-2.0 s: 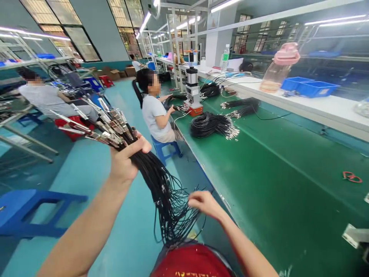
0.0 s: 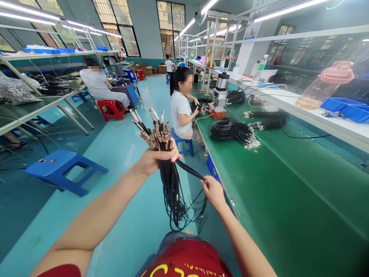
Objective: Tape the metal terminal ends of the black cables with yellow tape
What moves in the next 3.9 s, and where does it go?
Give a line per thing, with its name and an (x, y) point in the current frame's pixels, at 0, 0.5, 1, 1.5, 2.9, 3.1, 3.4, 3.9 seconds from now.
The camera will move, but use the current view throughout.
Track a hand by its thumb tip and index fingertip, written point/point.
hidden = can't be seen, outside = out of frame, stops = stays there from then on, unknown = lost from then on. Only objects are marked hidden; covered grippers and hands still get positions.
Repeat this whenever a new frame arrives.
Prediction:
bundle of black cables with metal terminals: (169, 171) (169, 162) (157, 160) (157, 155) (168, 156) stops
left hand: (175, 155)/(173, 148) (177, 141)/(174, 136) (157, 130)/(149, 126) (167, 119)/(159, 119) (178, 123)/(172, 120) (180, 121)/(174, 120) (177, 118)/(170, 115) (183, 119)/(177, 117)
right hand: (198, 190)/(197, 192) (183, 192)/(183, 187) (184, 188)/(186, 185) (159, 212)/(152, 201) (180, 198)/(187, 198) unknown

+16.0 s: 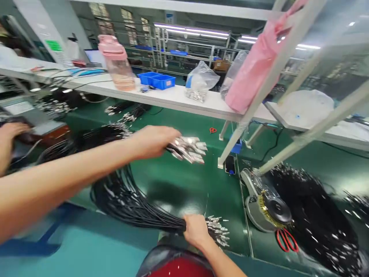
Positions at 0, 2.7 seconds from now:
bundle of black cables with metal terminals: (112, 196) (173, 171)

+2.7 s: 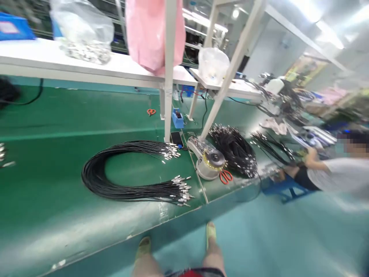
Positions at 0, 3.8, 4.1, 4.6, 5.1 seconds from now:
bundle of black cables with metal terminals: (95, 173) (95, 173) (95, 173) (95, 173) (105, 179)
grey carousel tape dispenser: (208, 160) (201, 153) stops

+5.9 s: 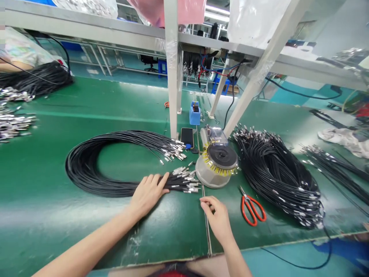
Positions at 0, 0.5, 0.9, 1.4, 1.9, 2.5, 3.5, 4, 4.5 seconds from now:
bundle of black cables with metal terminals: (82, 164) (81, 177) stops
single black cable with metal terminals: hidden (180, 206) (181, 212) (193, 220) (195, 198) (192, 202) (184, 214) (155, 210) (155, 212)
small piece of yellow tape: hidden hidden hidden hidden (213, 196) (200, 199) (200, 212) (202, 212) (198, 219)
left hand: (168, 188)/(170, 175) (170, 201)/(176, 201) (200, 223)/(203, 213) (186, 224)/(195, 221) (189, 204)/(194, 202) (188, 206)/(195, 203) (198, 216)/(201, 211) (190, 225)/(201, 224) (194, 222)/(198, 214)
right hand: (204, 201)/(199, 202) (206, 211)/(201, 208) (208, 218)/(204, 216) (249, 174)/(246, 171) (219, 195)/(215, 195) (200, 202)/(199, 205) (206, 210)/(203, 216) (205, 205)/(204, 216) (204, 212)/(202, 220)

